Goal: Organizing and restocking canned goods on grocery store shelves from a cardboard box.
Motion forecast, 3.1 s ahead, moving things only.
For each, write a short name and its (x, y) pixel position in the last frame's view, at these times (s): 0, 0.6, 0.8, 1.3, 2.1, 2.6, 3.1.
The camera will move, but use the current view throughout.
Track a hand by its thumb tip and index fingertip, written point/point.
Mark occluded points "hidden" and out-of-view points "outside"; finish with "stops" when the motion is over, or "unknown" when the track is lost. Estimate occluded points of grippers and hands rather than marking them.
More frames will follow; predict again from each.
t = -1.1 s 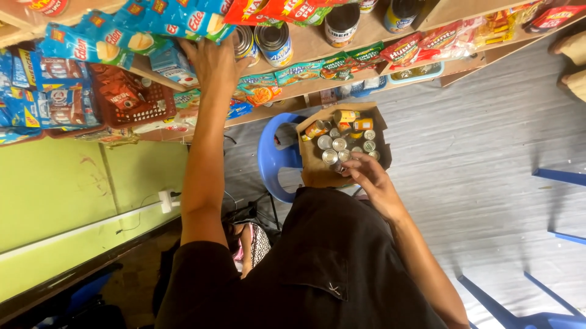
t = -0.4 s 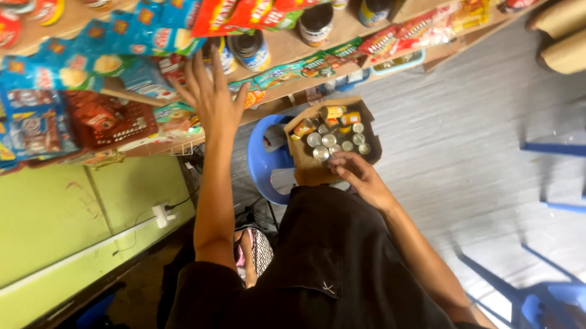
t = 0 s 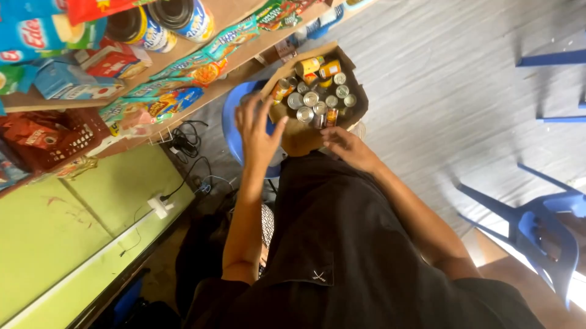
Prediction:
blue and white milk can: (305, 115) (305, 115) (305, 115) (303, 113) (303, 121) (322, 112) (254, 93)
left hand: (286, 118)/(270, 97) (312, 122)/(304, 111) (315, 122)/(307, 110) (313, 111)/(301, 93) (304, 115)/(291, 103) (309, 119)/(296, 100) (261, 117)/(209, 102)
right hand: (327, 145)/(322, 134) (337, 138)/(335, 130) (337, 129)/(335, 123) (345, 123)/(341, 116) (342, 130)/(344, 116) (335, 132)/(336, 101) (299, 137)/(296, 93)

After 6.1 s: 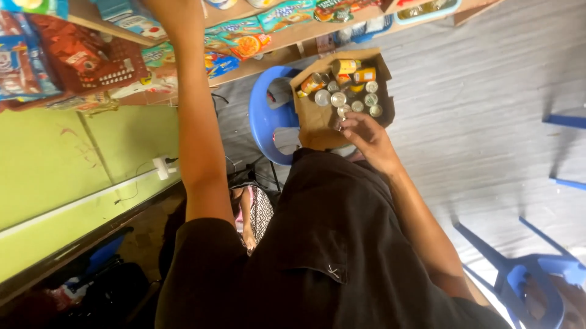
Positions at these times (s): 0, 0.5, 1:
small dark can with orange label: (358, 117) (358, 117) (339, 111)
right hand: (346, 133)/(345, 117) (376, 136)/(375, 126) (379, 137)/(377, 130)

